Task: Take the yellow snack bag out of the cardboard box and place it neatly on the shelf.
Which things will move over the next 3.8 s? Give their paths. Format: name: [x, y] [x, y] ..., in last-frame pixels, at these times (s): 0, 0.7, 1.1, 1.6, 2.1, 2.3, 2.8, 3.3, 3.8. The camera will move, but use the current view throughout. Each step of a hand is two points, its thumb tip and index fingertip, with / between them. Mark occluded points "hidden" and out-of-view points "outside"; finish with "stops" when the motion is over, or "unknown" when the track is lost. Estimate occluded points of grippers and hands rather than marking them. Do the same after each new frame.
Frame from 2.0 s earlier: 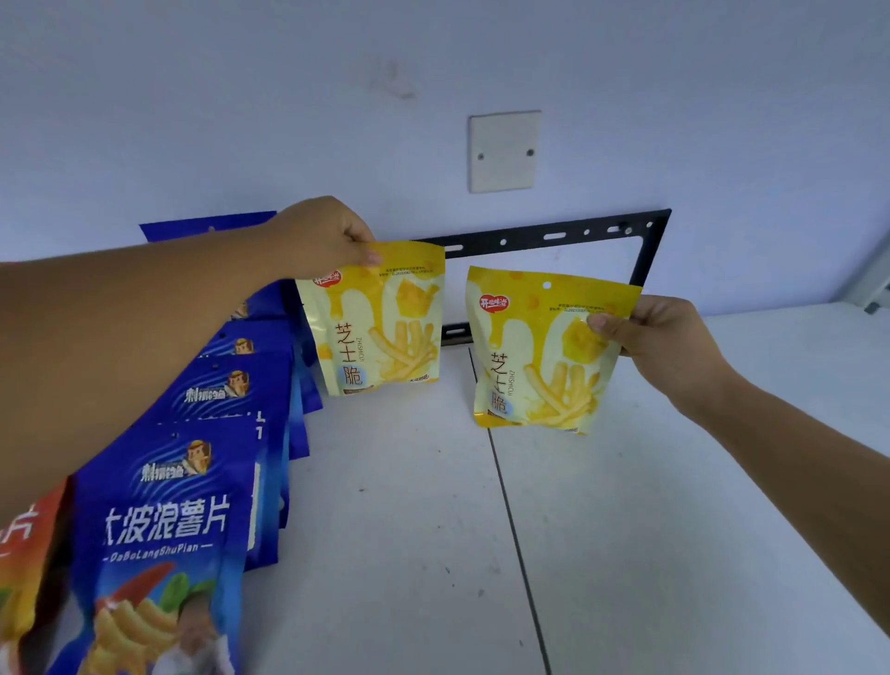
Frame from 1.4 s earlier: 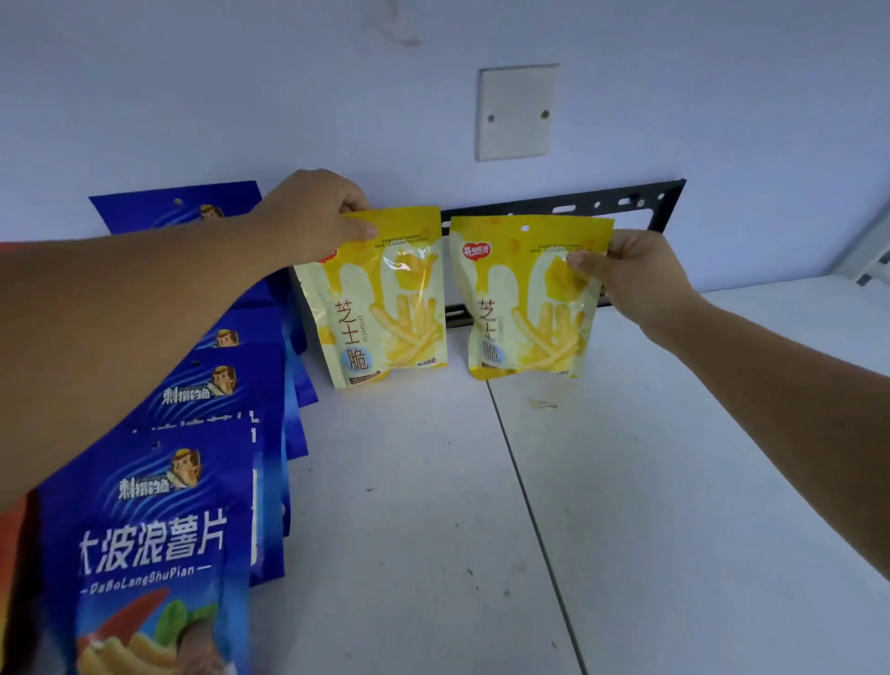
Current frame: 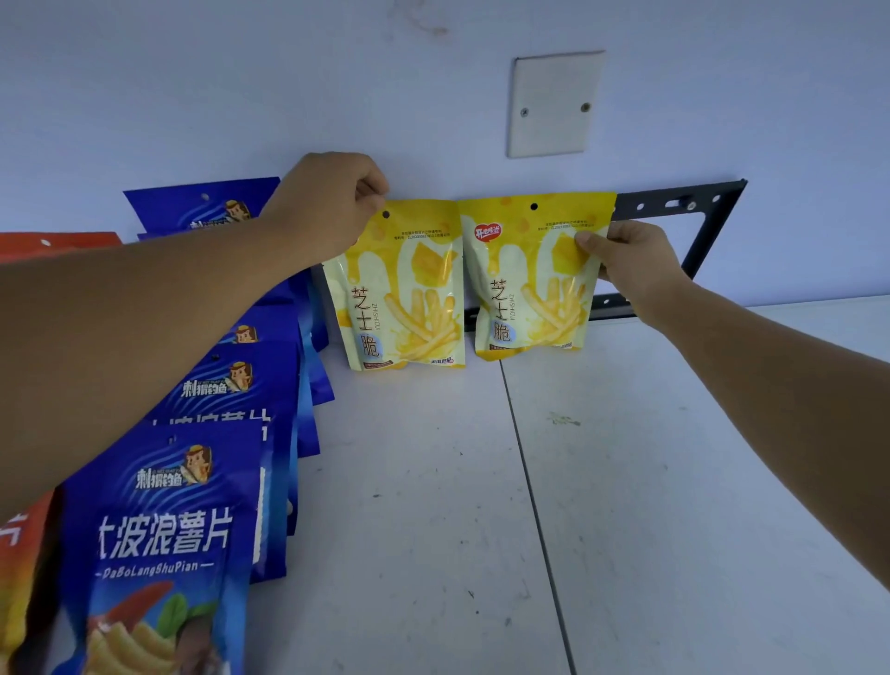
left hand: [377, 192]/[384, 184] [448, 290]/[450, 271] [502, 391]/[502, 375] [686, 623]/[677, 598] outside outside outside outside outside
right hand: [576, 233]/[573, 242] [640, 297]/[634, 307] [675, 388]/[669, 397] outside outside outside outside outside outside

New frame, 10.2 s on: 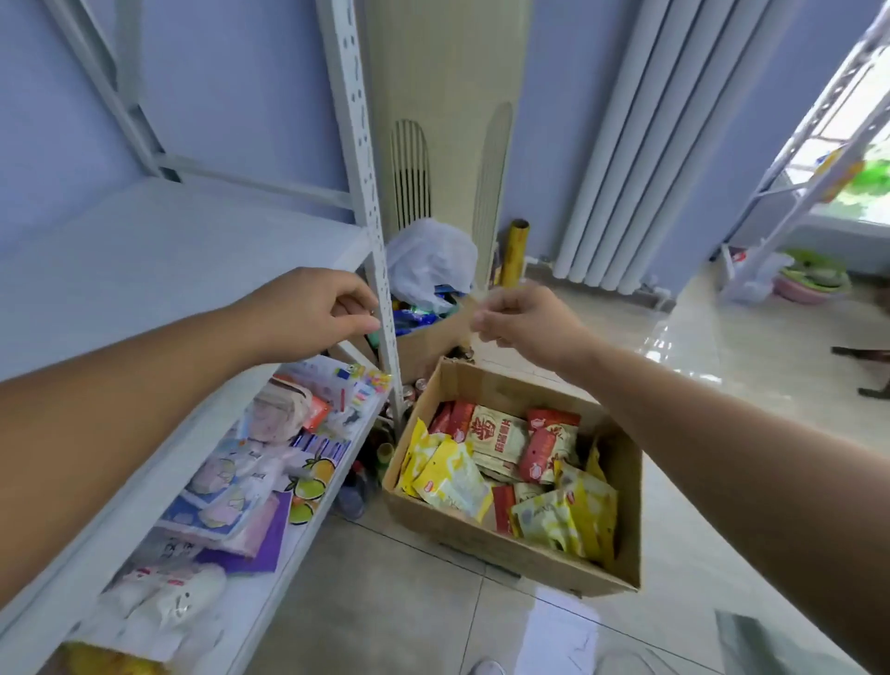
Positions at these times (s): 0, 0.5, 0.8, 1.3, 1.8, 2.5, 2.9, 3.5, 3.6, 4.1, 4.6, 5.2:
yellow snack bag: [453, 480] [453, 480] [453, 480] [453, 480] [453, 480] [469, 488] [468, 491] [476, 443] [474, 434] [485, 313] [355, 186] outside
yellow snack bag: [549, 520] [549, 520] [549, 520] [549, 520] [549, 520] [532, 511] [528, 519] [525, 455] [526, 440] [537, 294] [452, 167] outside
left hand: [380, 323]/[379, 312] [496, 378]/[496, 372] [489, 390]/[481, 383] [467, 449]/[454, 434] [457, 471]/[437, 454] [452, 484]/[446, 483] [446, 499]/[446, 484] [468, 444]/[468, 444] [466, 432]/[466, 430] [461, 304]/[468, 299] [323, 136]/[307, 140] unknown
right hand: [473, 315]/[474, 324] [586, 387]/[584, 397] [575, 413]/[574, 422] [571, 470]/[579, 479] [571, 496]/[577, 504] [553, 508]/[556, 515] [554, 535]/[556, 529] [542, 462]/[544, 470] [544, 446]/[544, 451] [562, 290]/[563, 300] [489, 121]/[494, 139] [16, 179]/[9, 192]

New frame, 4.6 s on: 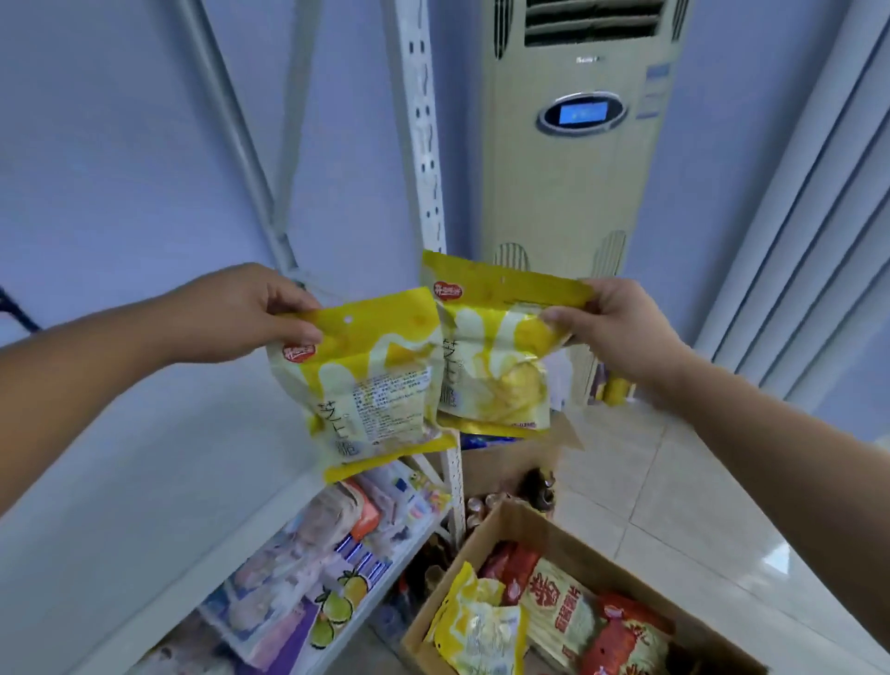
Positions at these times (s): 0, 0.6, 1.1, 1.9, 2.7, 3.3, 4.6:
yellow snack bag: [369, 385] outside hidden outside outside outside hidden
yellow snack bag: [498, 348] outside outside outside outside outside hidden
left hand: [341, 344]/[339, 333] outside unknown
right hand: [541, 310]/[550, 322] [67, 391]/[63, 398] outside outside outside outside outside

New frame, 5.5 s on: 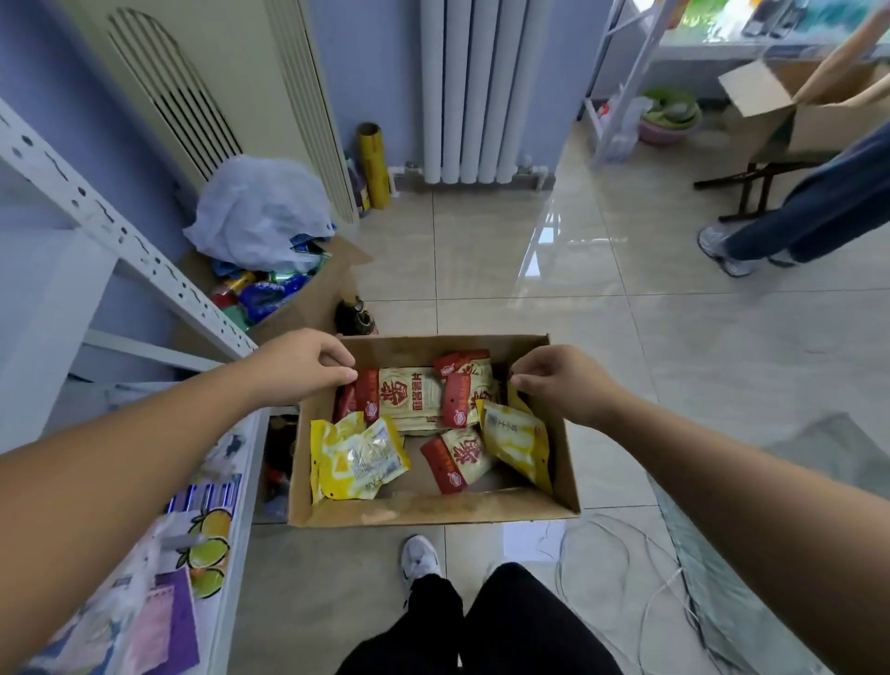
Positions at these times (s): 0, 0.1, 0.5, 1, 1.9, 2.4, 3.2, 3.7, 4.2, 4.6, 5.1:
yellow snack bag: [332, 454] [332, 454] [332, 454] [332, 454] [348, 440] [344, 439] [59, 416] hidden hidden hidden hidden
yellow snack bag: [367, 457] [367, 457] [367, 457] [367, 457] [382, 461] [396, 427] [245, 283] hidden hidden hidden hidden
left hand: [361, 374]/[358, 368] [360, 384]/[357, 378] [346, 413]/[338, 407] [338, 432]/[321, 426] [339, 447]/[340, 457] [340, 418]/[328, 437] outside unknown
right hand: [513, 377]/[512, 376] [510, 384]/[511, 382] [492, 395]/[494, 395] [410, 416]/[409, 416] [372, 448]/[371, 446] [410, 412]/[419, 415] [301, 246]/[310, 270] outside unknown

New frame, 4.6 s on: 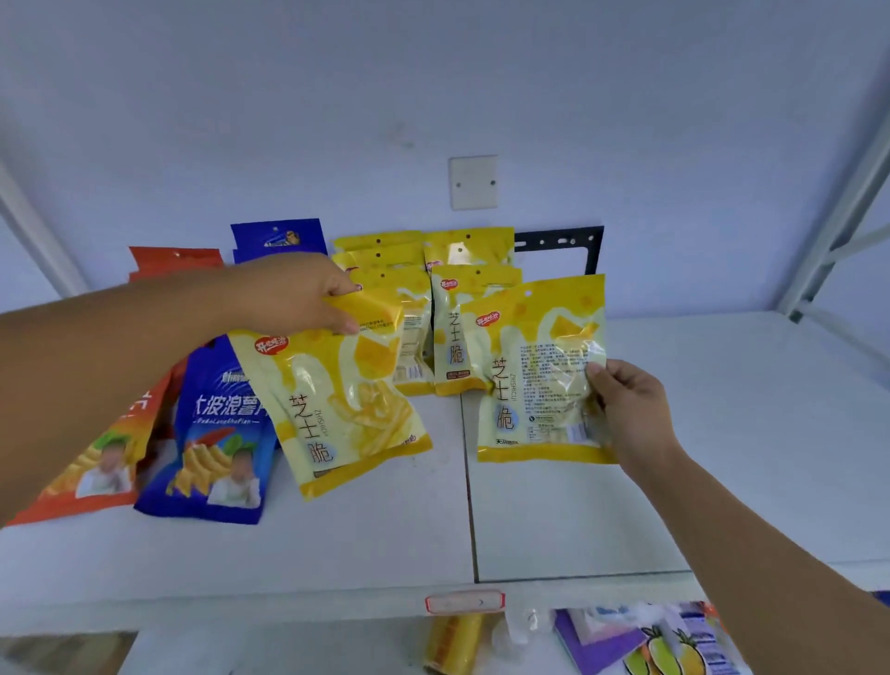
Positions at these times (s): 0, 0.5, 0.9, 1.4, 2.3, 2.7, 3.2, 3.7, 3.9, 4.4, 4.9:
yellow snack bag: [338, 390] [361, 363] [375, 360] [381, 363] [386, 376] [386, 376] hidden hidden hidden hidden hidden
yellow snack bag: [540, 372] [490, 328] [483, 329] [480, 337] [486, 354] [486, 354] [486, 354] hidden hidden hidden hidden
left hand: [364, 326]/[332, 325] [388, 314]/[365, 317] [403, 309]/[379, 307] [402, 305]/[408, 292] [436, 307]/[438, 303] [531, 356]/[536, 348] [766, 531]/[768, 517] outside outside outside outside
right hand: [590, 369]/[576, 381] [526, 338]/[518, 349] [519, 340]/[512, 350] [522, 340]/[514, 345] [563, 337]/[562, 340] [654, 416]/[653, 415] outside outside unknown

